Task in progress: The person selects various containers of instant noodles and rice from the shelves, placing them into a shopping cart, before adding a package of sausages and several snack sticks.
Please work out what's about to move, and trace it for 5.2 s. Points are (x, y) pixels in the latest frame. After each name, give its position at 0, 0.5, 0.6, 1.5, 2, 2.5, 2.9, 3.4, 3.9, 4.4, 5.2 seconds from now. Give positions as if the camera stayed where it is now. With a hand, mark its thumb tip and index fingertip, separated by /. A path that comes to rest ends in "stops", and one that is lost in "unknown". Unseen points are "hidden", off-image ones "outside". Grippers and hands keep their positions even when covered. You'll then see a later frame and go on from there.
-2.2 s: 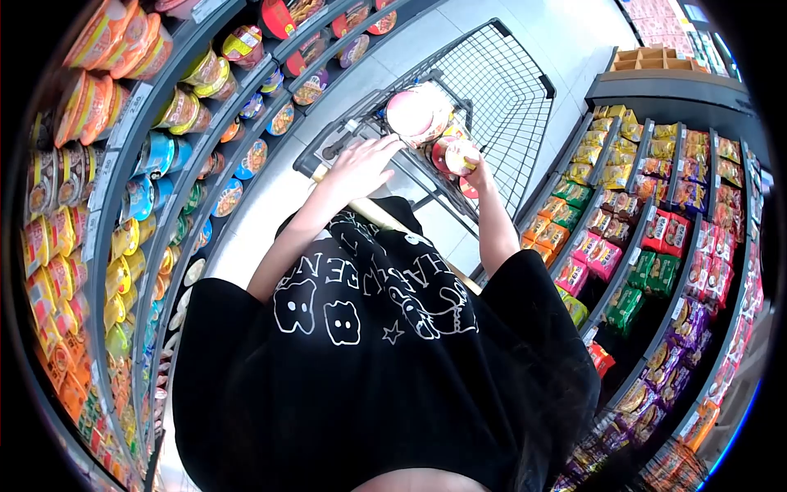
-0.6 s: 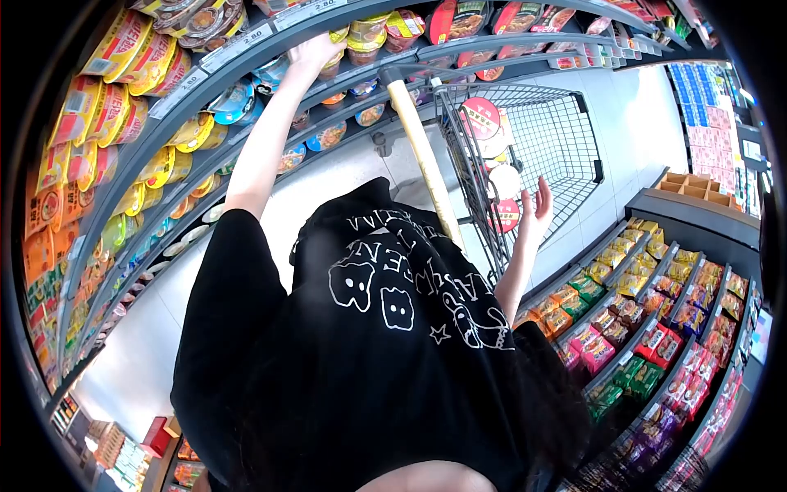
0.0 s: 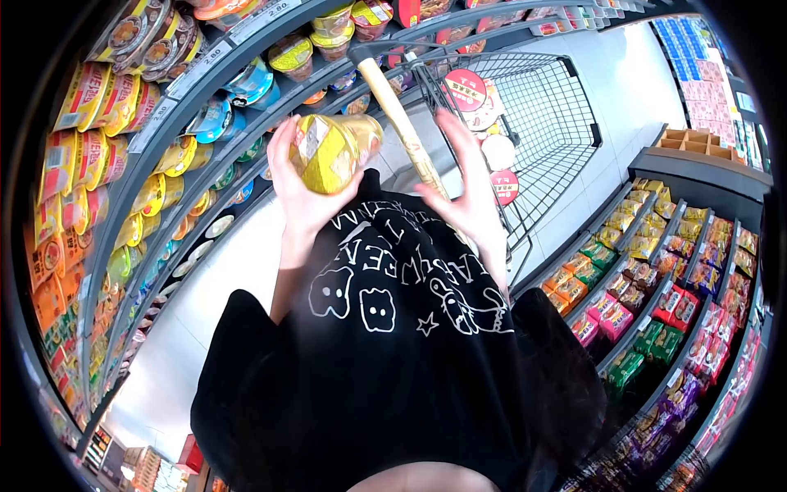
small red noodle cup with pale lid: (498, 153) (498, 153) (498, 153) (498, 153) (498, 153) (498, 153) (498, 153) (498, 153) (498, 153) (496, 151) (528, 202)
yellow-lidded noodle cup: (330, 151) (413, 209) (425, 219) (521, 176) (516, 194) (517, 193) (517, 193) (517, 195) (513, 200) stops
blue noodle cup: (251, 82) (251, 82) (251, 82) (251, 82) (251, 82) (255, 84) (258, 85) (255, 82) (265, 113) (420, 202) (536, 127)
left hand: (355, 167)/(294, 119) (435, 265)/(423, 164) (442, 276)/(447, 176) (444, 230)/(452, 169) (336, 123)/(331, 102) (270, 67)/(231, 53) (262, 54)/(234, 44) (285, 82)/(248, 66) (299, 123)/(246, 105) (435, 243)/(423, 146) (537, 145)/(574, 109)
right hand: (423, 188)/(444, 121) (427, 248)/(440, 163) (443, 260)/(457, 168) (510, 184)/(541, 174) (500, 209)/(533, 183) (500, 207)/(535, 182) (500, 201)/(539, 182) (504, 197)/(548, 180) (509, 199)/(554, 179) (496, 155)/(526, 122) (521, 214)/(548, 197)

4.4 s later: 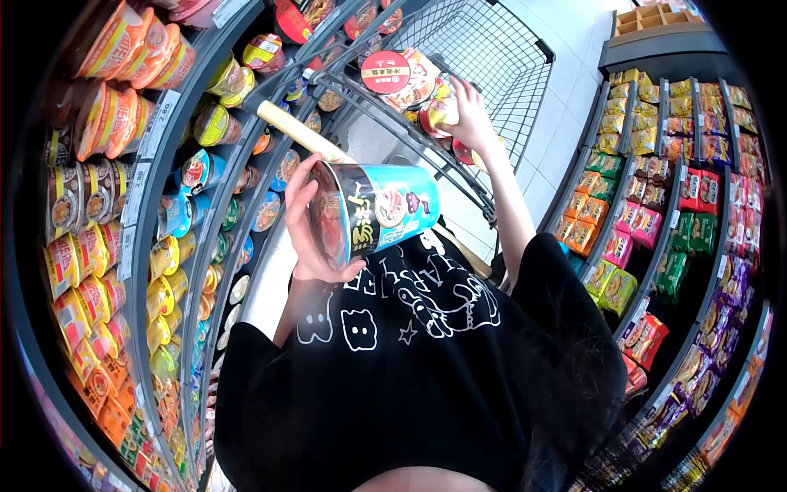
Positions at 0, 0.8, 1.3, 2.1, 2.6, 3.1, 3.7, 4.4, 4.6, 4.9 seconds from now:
small red noodle cup with pale lid: (439, 117) (496, 152) (521, 125) (476, 117) (476, 119) (482, 109) (482, 109) hidden hidden hidden
yellow-lidded noodle cup: (481, 157) (481, 157) (481, 157) (481, 157) (481, 157) (486, 159) (495, 107) stops
blue noodle cup: (373, 209) (472, 72) (454, 114) (459, 120) (460, 123) (456, 121) (455, 114) (455, 112) (454, 109) (480, 61)
left hand: (370, 261)/(310, 181) (466, 96)/(484, 39) (439, 132)/(471, 100) (457, 128)/(467, 108) (457, 128)/(468, 109) (456, 121)/(466, 104) (444, 100)/(444, 102) (444, 94)/(443, 95) (447, 90)/(445, 92) (439, 77)/(438, 78)
right hand: (436, 124)/(450, 76) (491, 169)/(511, 139) (516, 138)/(538, 112) (473, 121)/(479, 106) (467, 130)/(478, 107) (475, 155)/(498, 122) (487, 102)/(507, 89) (467, 101)/(483, 80) (448, 128)/(458, 83) (469, 77)/(494, 47)

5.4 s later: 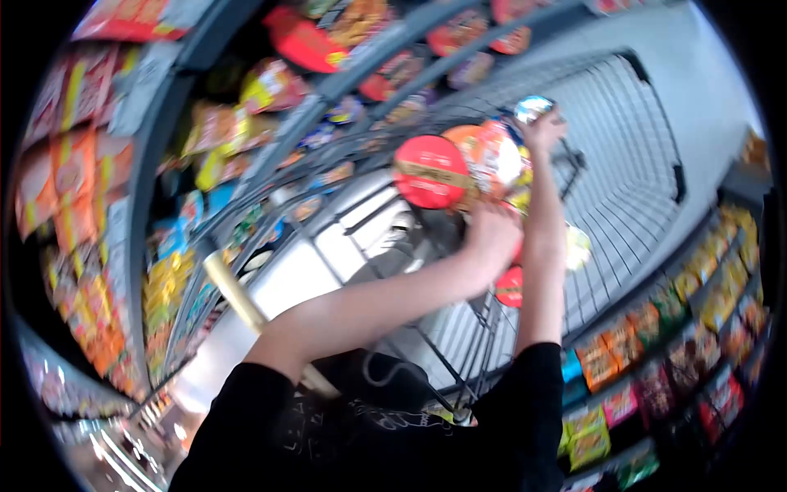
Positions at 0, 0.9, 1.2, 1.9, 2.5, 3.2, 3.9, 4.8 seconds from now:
blue noodle cup: hidden (180, 238) (180, 238) (171, 261) (248, 411) (581, 182) (565, 152) (568, 157)
left hand: (499, 231)/(499, 219) (174, 271)/(155, 260) (178, 263)/(167, 271) (174, 272)/(162, 272) (262, 409)/(197, 382) (354, 375)/(365, 360) (344, 369)/(356, 356) (156, 291)/(161, 284)
right hand: (514, 118)/(560, 103) (470, 293)/(507, 247) (442, 312)/(470, 275) (411, 327)/(455, 296) (246, 450)/(187, 436) (562, 202)/(612, 172) (544, 166)/(580, 139) (289, 348)/(297, 298)

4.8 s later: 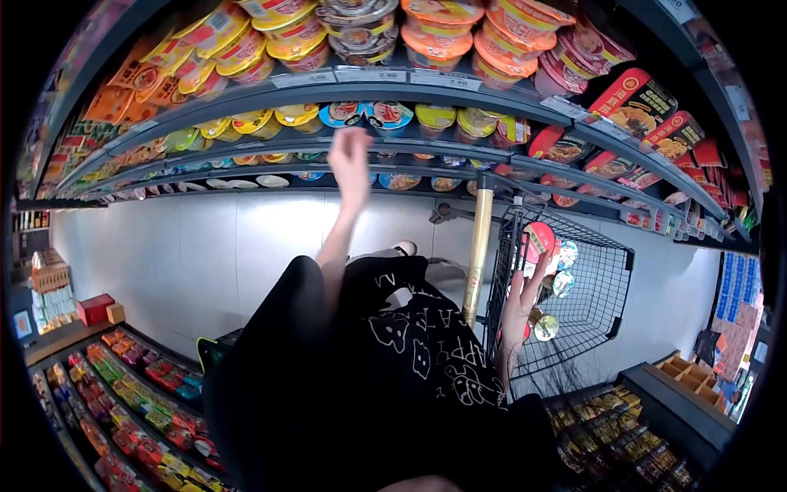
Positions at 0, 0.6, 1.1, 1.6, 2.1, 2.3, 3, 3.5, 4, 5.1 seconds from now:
yellow tomato and egg noodle bowl: (298, 116) (296, 114) (298, 144) (476, 278) (603, 325) (598, 319) (557, 311) (560, 310) (557, 312) (566, 306)
left hand: (361, 134)/(366, 135) (281, 101)/(291, 104) (272, 160)/(282, 169) (435, 262)/(427, 270) (509, 349)/(509, 347) (513, 342)/(519, 342) (507, 322)/(516, 324) (509, 324)/(519, 323) (509, 325)/(522, 323) (158, 81)/(118, 102)
right hand: (519, 272)/(547, 254) (482, 268)/(515, 244) (477, 271)/(509, 245) (511, 327)/(544, 275) (598, 338)/(600, 334) (597, 323)/(595, 324) (553, 315)/(548, 315) (555, 314)/(549, 315) (557, 320)/(548, 319) (505, 292)/(524, 273)

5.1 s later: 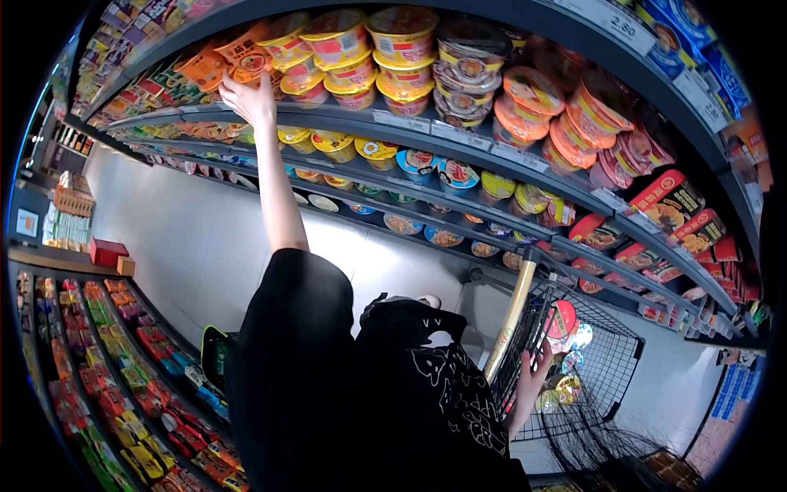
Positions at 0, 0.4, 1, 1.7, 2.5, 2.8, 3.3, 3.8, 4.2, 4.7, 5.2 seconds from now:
wire shopping cart: (572, 357) (572, 357) (572, 357) (572, 357) (572, 357) (572, 357) (572, 357) (572, 357) (606, 371) (601, 383) (613, 411)
yellow-lidded noodle cup: (548, 401) (548, 401) (548, 401) (548, 401) (548, 401) (548, 401) (548, 401) (548, 401) (600, 395) (602, 399) (618, 419)
blue noodle cup: (582, 336) (582, 336) (582, 336) (582, 336) (582, 336) (582, 336) (582, 336) (582, 336) (614, 331) (611, 333) (606, 363)
blue noodle cup: (573, 362) (573, 362) (573, 362) (573, 362) (573, 362) (573, 362) (573, 362) (573, 362) (613, 356) (612, 356) (615, 378)
yellow tomato and egg noodle bowl: (568, 389) (568, 389) (568, 389) (568, 389) (568, 389) (568, 389) (568, 389) (568, 389) (608, 376) (612, 372) (621, 383)
orange tomato noodle bowl: (246, 44) (240, 42) (213, 69) (483, 332) (593, 396) (594, 395) (582, 393) (596, 387) (642, 387) (638, 382) (648, 397)
left hand: (268, 70)/(224, 71) (263, 45)/(215, 39) (237, 72)/(186, 78) (443, 329)/(459, 285) (521, 390)/(560, 370) (508, 380)/(527, 373) (514, 378)/(523, 380) (534, 358)/(549, 354) (578, 315)/(578, 313) (551, 410)/(556, 409) (568, 417)/(571, 418)
right hand: (526, 353)/(545, 340) (526, 350)/(546, 338) (527, 350)/(547, 339) (535, 359)/(531, 334) (592, 421)/(582, 421) (594, 405)/(590, 407) (580, 404)/(577, 403) (590, 397)/(585, 402) (539, 435)/(554, 430) (554, 488)/(552, 486) (575, 434)/(588, 437)

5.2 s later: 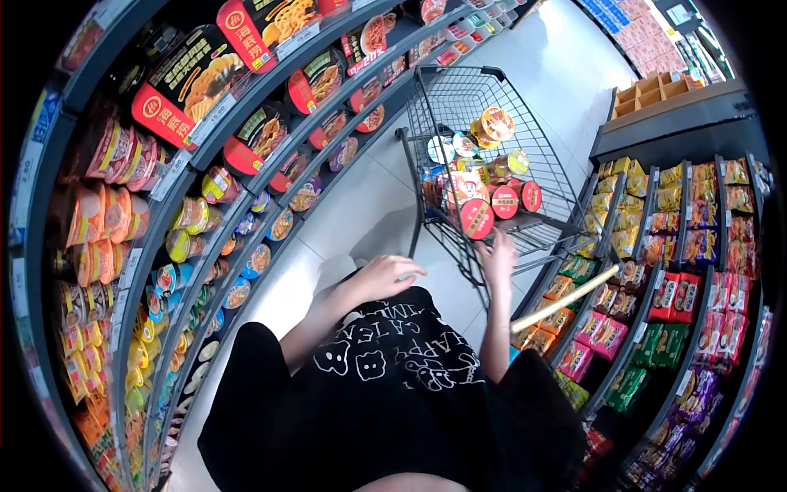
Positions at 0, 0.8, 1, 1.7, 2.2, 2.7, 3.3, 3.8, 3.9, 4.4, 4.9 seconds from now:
wire shopping cart: (486, 178) (538, 160) (543, 164) (561, 135) (568, 106) (570, 86) (567, 59) (562, 48) (561, 44) (565, 36) (556, 42)
yellow-lidded noodle cup: (515, 162) (542, 155) (541, 155) (543, 120) (541, 90) (534, 71) (534, 59) (535, 51) (535, 48) (537, 38) (532, 43)
blue noodle cup: (440, 149) (481, 180) (482, 181) (503, 168) (533, 148) (545, 127) (559, 103) (558, 90) (558, 87) (559, 76) (556, 81)
blue noodle cup: (465, 144) (493, 163) (492, 164) (503, 145) (520, 127) (528, 112) (540, 96) (541, 84) (541, 82) (543, 70) (539, 76)
yellow tomato and egg noodle bowl: (482, 134) (501, 136) (498, 136) (501, 116) (505, 104) (508, 96) (518, 84) (520, 73) (520, 71) (523, 59) (518, 65)
orange tomato noodle bowl: (496, 124) (526, 115) (526, 114) (537, 99) (546, 88) (546, 79) (546, 58) (542, 46) (542, 43) (546, 32) (540, 40)
left hand: (412, 280)/(421, 273) (438, 135)/(445, 125) (451, 112)/(460, 107) (472, 131)/(480, 128) (512, 135)/(523, 130) (512, 93)/(494, 73) (535, 76)/(516, 66) (524, 58)/(514, 51) (525, 53)/(515, 47) (529, 35)/(523, 32) outside
right hand: (479, 244)/(497, 226) (499, 193)/(508, 193) (511, 195)/(515, 195) (560, 172)/(560, 171) (529, 148)/(551, 154) (549, 142)/(557, 130) (558, 118)/(569, 113) (559, 97)/(566, 94) (559, 94)/(565, 91) (569, 77)/(567, 78) (564, 78)/(562, 81)

